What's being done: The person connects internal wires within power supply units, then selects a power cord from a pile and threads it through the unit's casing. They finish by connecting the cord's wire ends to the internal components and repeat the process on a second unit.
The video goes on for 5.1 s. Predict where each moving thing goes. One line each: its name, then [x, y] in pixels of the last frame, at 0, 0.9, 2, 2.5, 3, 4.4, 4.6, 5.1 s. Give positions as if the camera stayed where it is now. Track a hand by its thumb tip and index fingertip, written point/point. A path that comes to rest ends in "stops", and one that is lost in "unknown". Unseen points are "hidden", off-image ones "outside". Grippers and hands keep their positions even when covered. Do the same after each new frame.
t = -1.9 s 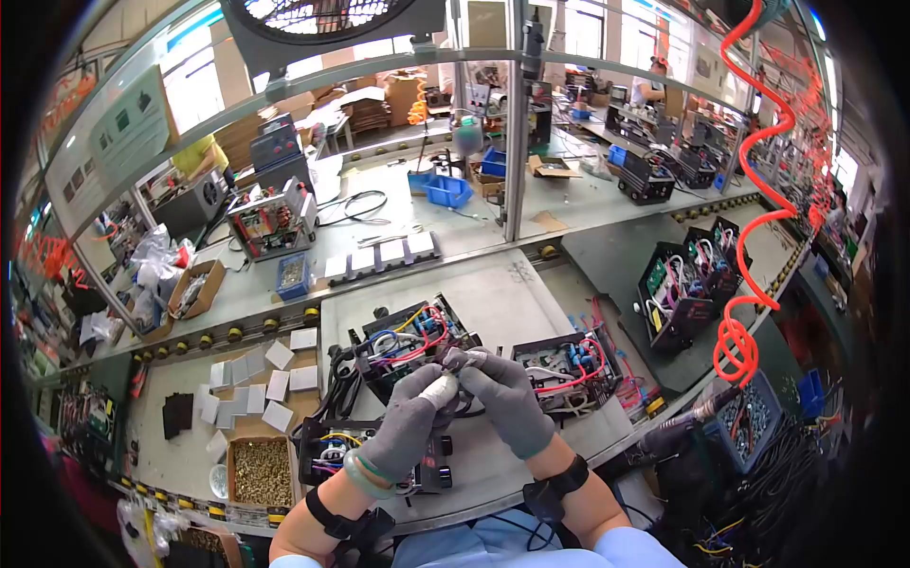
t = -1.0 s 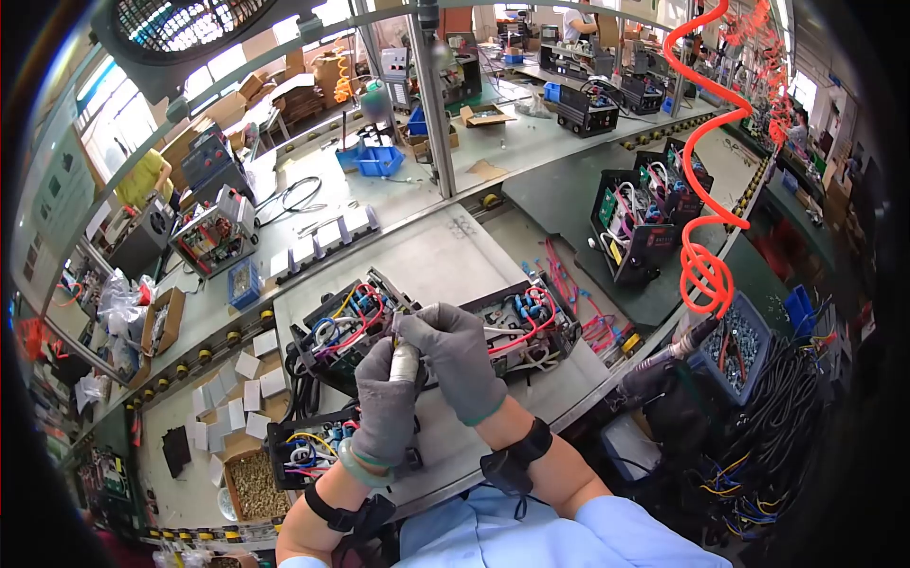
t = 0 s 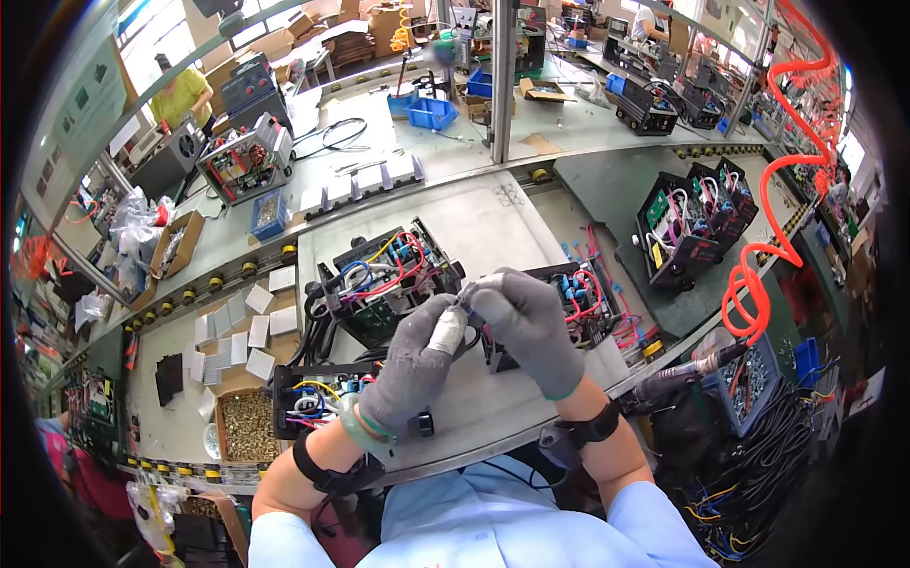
black power cord with colored wire ends: [471, 335] [459, 339] [466, 324] [469, 340] [471, 309] [484, 323] stops
left hand: [459, 313]/[473, 319] [461, 321]/[456, 322] [462, 311]/[462, 315] [487, 299]/[504, 270] [457, 313]/[460, 307] [468, 338]/[456, 335] [463, 339]/[453, 336] [463, 340]/[462, 337]
right hand: [473, 300]/[468, 292] [476, 313]/[477, 307] [497, 306]/[492, 295] [501, 308]/[500, 296] [496, 308]/[505, 305] [560, 275]/[559, 286] [558, 276]/[556, 286] [539, 299]/[544, 250]

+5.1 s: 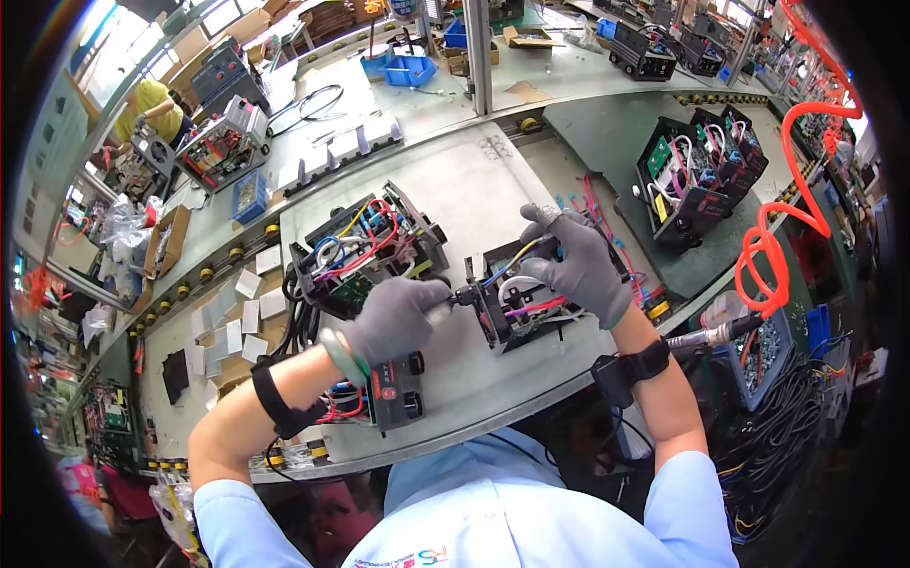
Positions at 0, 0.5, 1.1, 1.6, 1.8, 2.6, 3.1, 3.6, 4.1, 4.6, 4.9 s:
black power cord with colored wire ends: [464, 295] [457, 300] [465, 297] [477, 295] [482, 294] [526, 254] [510, 245] [521, 243] [497, 247] [514, 255] [482, 286]
left hand: [443, 314]/[442, 310] [438, 309]/[438, 308] [451, 305]/[445, 317] [466, 300]/[461, 303] [467, 300]/[460, 311] [526, 262]/[525, 255] [517, 234]/[516, 235] [527, 264]/[529, 264] [500, 250]/[485, 261] [506, 270]/[474, 278] [498, 322]/[474, 331]
right hand: [524, 265]/[526, 209] [536, 246]/[532, 237] [556, 227]/[555, 208] [556, 238]/[548, 221] [556, 240]/[548, 225] [533, 223]/[520, 216] [540, 221]/[526, 219] [508, 210]/[504, 215] [491, 239]/[469, 232] [509, 286]/[500, 278] [535, 290]/[537, 290]

